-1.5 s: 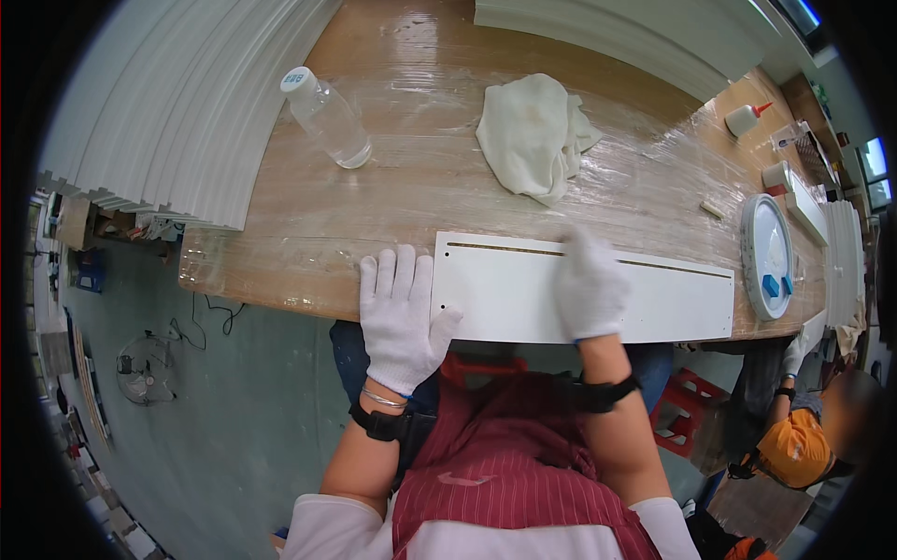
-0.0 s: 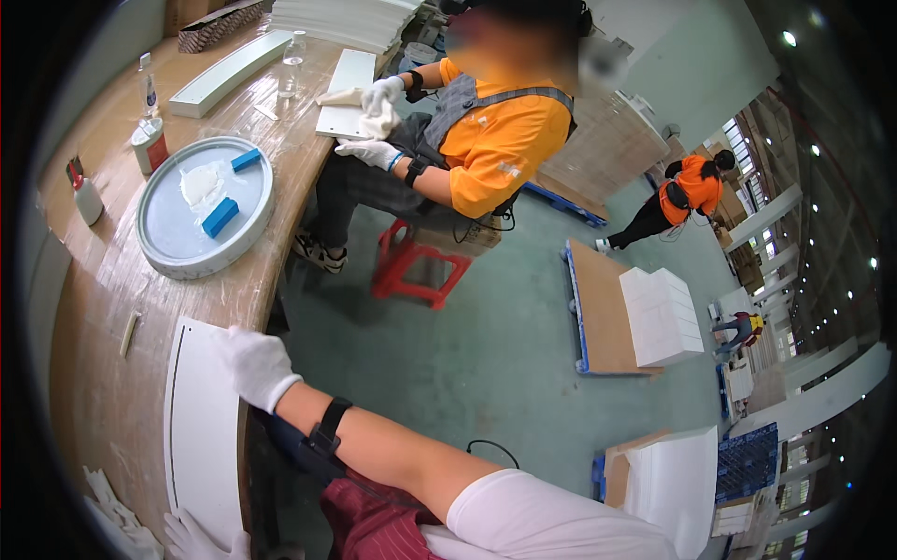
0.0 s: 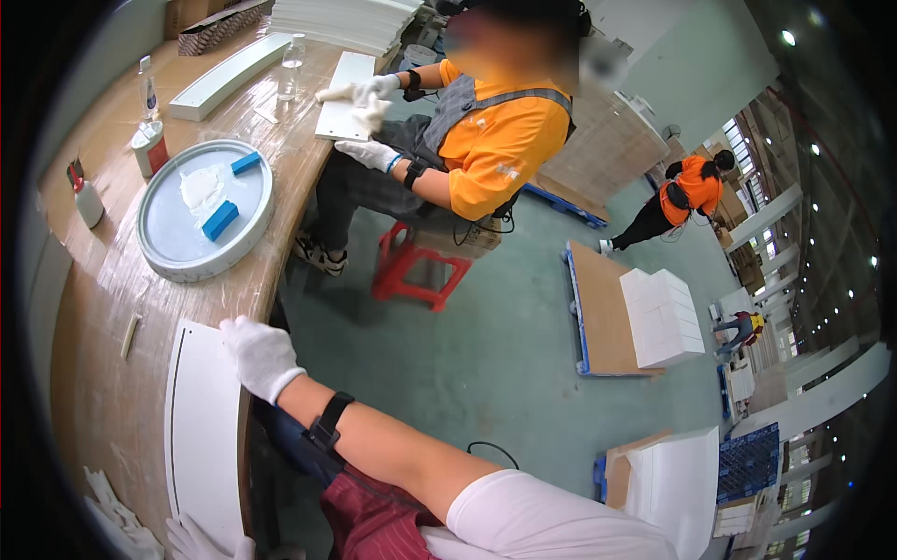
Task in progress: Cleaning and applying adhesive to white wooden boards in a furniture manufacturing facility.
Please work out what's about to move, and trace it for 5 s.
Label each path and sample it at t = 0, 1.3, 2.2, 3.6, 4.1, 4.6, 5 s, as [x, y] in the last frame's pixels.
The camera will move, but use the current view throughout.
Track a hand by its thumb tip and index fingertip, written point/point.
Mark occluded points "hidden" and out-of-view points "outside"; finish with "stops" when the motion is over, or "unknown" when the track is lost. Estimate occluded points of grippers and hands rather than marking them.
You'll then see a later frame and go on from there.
long white board with drilled holes: [206, 440] [213, 464] [225, 465] [222, 473] [218, 488] stops
left hand: [244, 542]/[180, 516] [178, 535]/[191, 548] [180, 533]/[192, 543] [177, 531]/[177, 535] outside outside outside
right hand: [232, 347]/[232, 343] [220, 393]/[209, 383] [189, 431]/[170, 418] [238, 296]/[234, 280] outside outside outside

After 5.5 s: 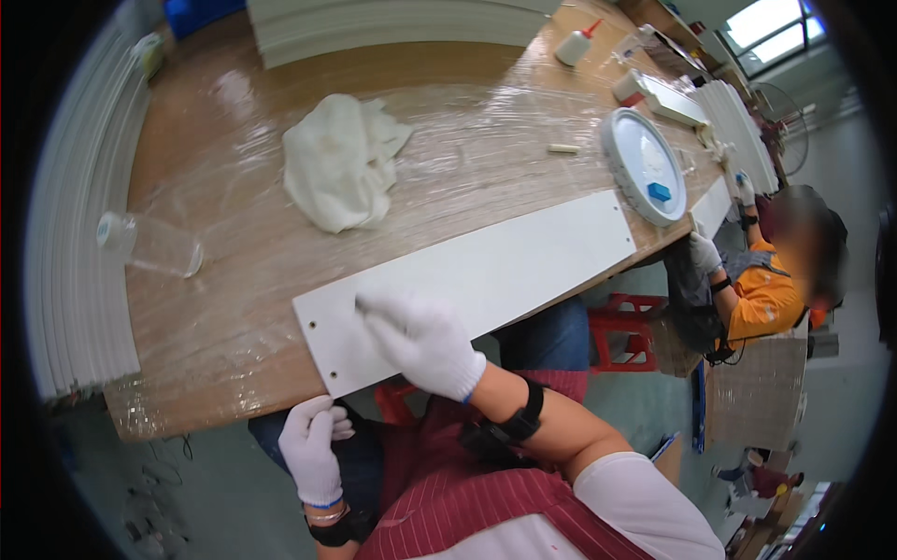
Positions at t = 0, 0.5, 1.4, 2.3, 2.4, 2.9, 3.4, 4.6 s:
blue sponge block: [659, 192] [659, 192] [659, 192] [656, 194] [660, 192] [677, 177] [671, 172] [625, 212]
thin metal utility blade: [360, 305] [471, 140] stops
left hand: [322, 411]/[328, 399] [322, 327]/[289, 295] [438, 260]/[412, 224] [439, 280]/[420, 235] [439, 282]/[419, 237] [436, 289]/[425, 238] [437, 292]/[425, 242] [452, 291]/[436, 237]
right hand: [378, 321]/[370, 296] [466, 260]/[482, 216] [572, 246]/[591, 228] [643, 197]/[667, 182] [647, 196]/[669, 185] [672, 178]/[678, 178] [666, 175]/[673, 172] [619, 222]/[628, 198]

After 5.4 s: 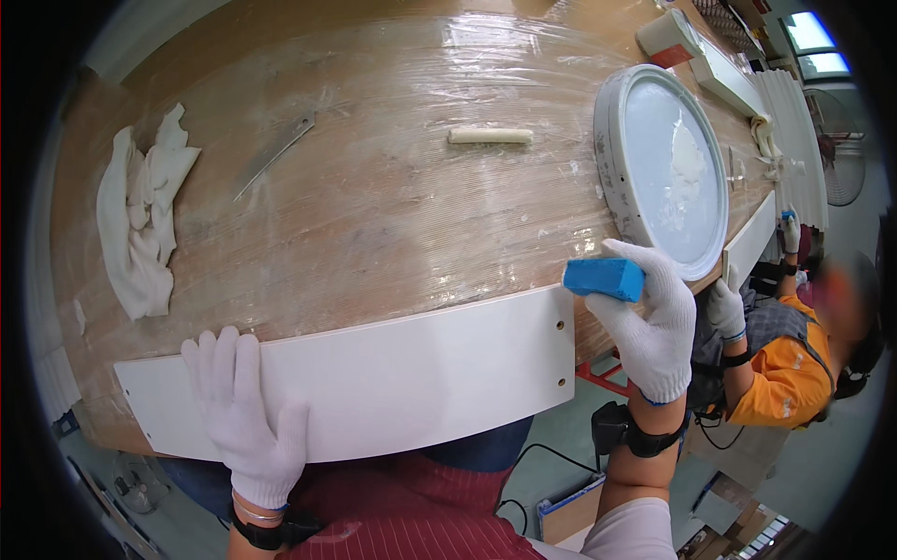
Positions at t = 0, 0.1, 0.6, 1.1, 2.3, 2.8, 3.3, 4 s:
long white board with drilled holes: [343, 393] [341, 394] [332, 397] [325, 398] [340, 404] [331, 411] [319, 416] [266, 420]
blue sponge block: [603, 279] [588, 279] [540, 294] [500, 306] [515, 296] [480, 311] [443, 317] [319, 338]
left hand: [288, 401]/[246, 339] [291, 402]/[246, 340] [294, 402]/[249, 342] [292, 402]/[250, 342] [304, 414]/[262, 346] [309, 422]/[266, 352] [317, 427]/[268, 358] [143, 435]/[120, 404]
right hand: [596, 294]/[614, 243] [582, 298]/[594, 247] [532, 313]/[534, 266] [512, 321]/[506, 273] [514, 317]/[517, 257] [496, 331]/[476, 270] [452, 343]/[433, 276] [335, 366]/[308, 305]

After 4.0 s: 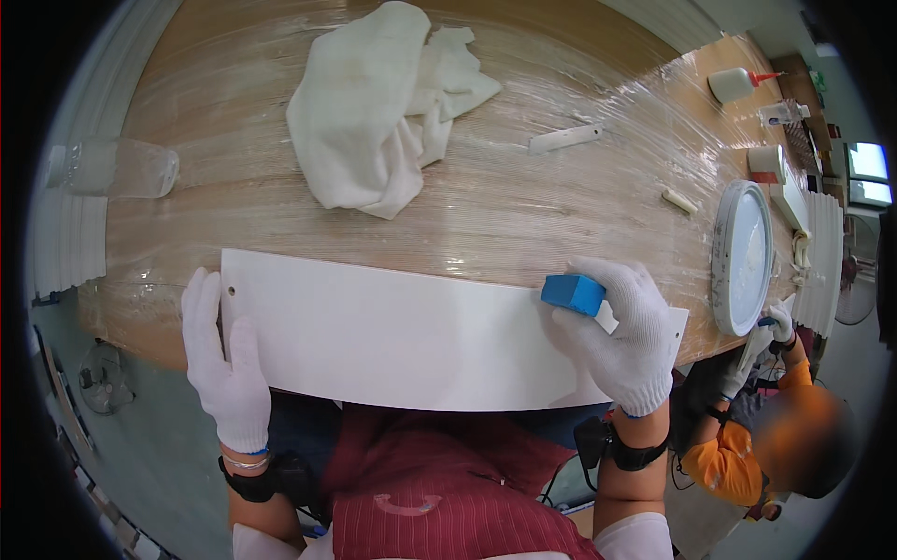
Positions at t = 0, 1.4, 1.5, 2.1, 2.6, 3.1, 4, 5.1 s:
long white board with drilled holes: [469, 343] [429, 346] [438, 346] [459, 340] [454, 339] [471, 320] [505, 285] [480, 284]
blue sponge block: [573, 293] [486, 264] [563, 278] [565, 280] [408, 263] [655, 366] [636, 473] [666, 409]
left hand: [239, 325]/[217, 281] [247, 321]/[220, 280] [247, 321]/[220, 280] [240, 317]/[217, 280] [240, 315]/[215, 279] [230, 311]/[216, 280] [289, 347]/[271, 307] [286, 346]/[245, 301]
right hand: [562, 315]/[578, 268] [478, 286]/[492, 241] [548, 296]/[569, 257] [548, 297]/[567, 262] [420, 287]/[427, 245] [650, 372]/[662, 347] [641, 484]/[646, 453] [674, 422]/[675, 398]

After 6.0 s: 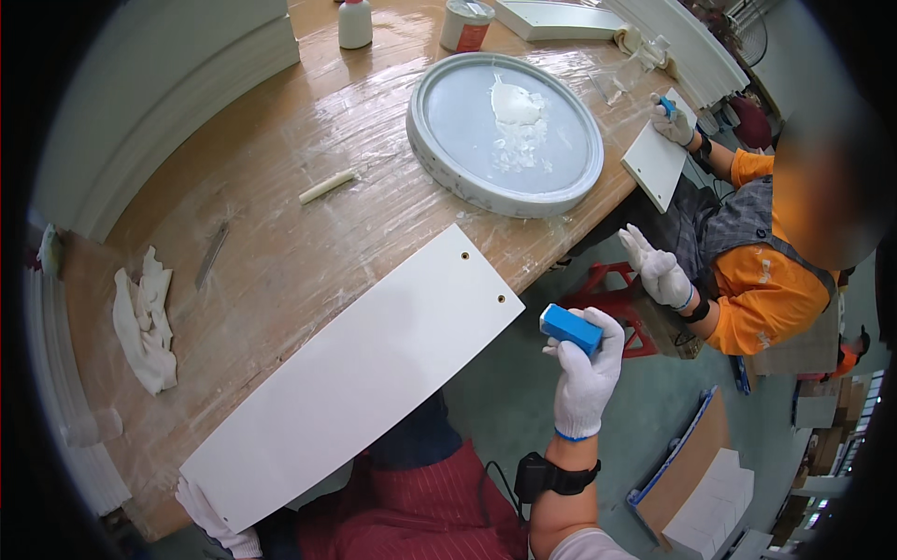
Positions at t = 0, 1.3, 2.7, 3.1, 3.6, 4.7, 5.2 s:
long white board with drilled holes: [350, 378] [357, 370] [356, 381] [348, 388] [342, 392] [315, 405] [317, 407]
blue sponge block: [570, 329] [550, 316] [538, 335] [504, 368] [431, 428] [316, 525] [329, 532]
left hand: [224, 484]/[193, 467] [219, 485]/[187, 470] [222, 488]/[196, 479] [226, 484]/[195, 470] [226, 483]/[196, 472] [233, 508]/[190, 494] [244, 526]/[186, 508]
right hand: [565, 345]/[588, 311] [542, 328]/[563, 290] [530, 348]/[560, 310] [493, 386]/[519, 350] [438, 429]/[439, 403] [333, 517]/[291, 518] [342, 525]/[303, 529]

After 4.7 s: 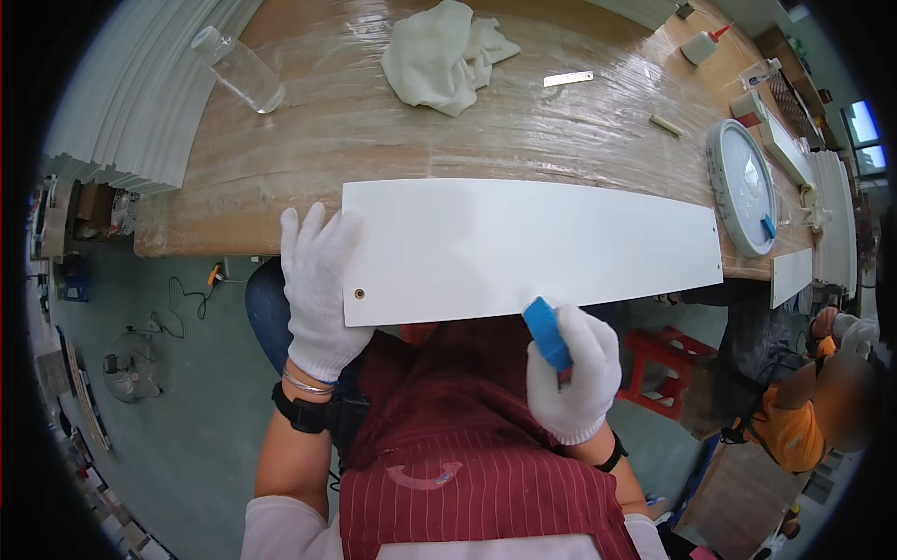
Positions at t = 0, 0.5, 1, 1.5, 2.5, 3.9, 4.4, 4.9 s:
long white board with drilled holes: [554, 245] [560, 247] [568, 249] [587, 238] [578, 216] [624, 167] stops
blue sponge block: [548, 335] [585, 342] [487, 373] [408, 399] [683, 401] [616, 347] [611, 356] [605, 353]
left hand: [386, 274]/[356, 217] [415, 298]/[361, 222] [421, 307]/[362, 231] [422, 308]/[374, 233] [378, 258]/[343, 202] [356, 126]/[381, 141] unknown
right hand: [549, 340]/[567, 306] [570, 348]/[599, 317] [498, 379]/[497, 348] [422, 416]/[380, 382] [665, 402]/[715, 386] [628, 350]/[623, 327] [617, 360]/[612, 338] [616, 358]/[611, 330]

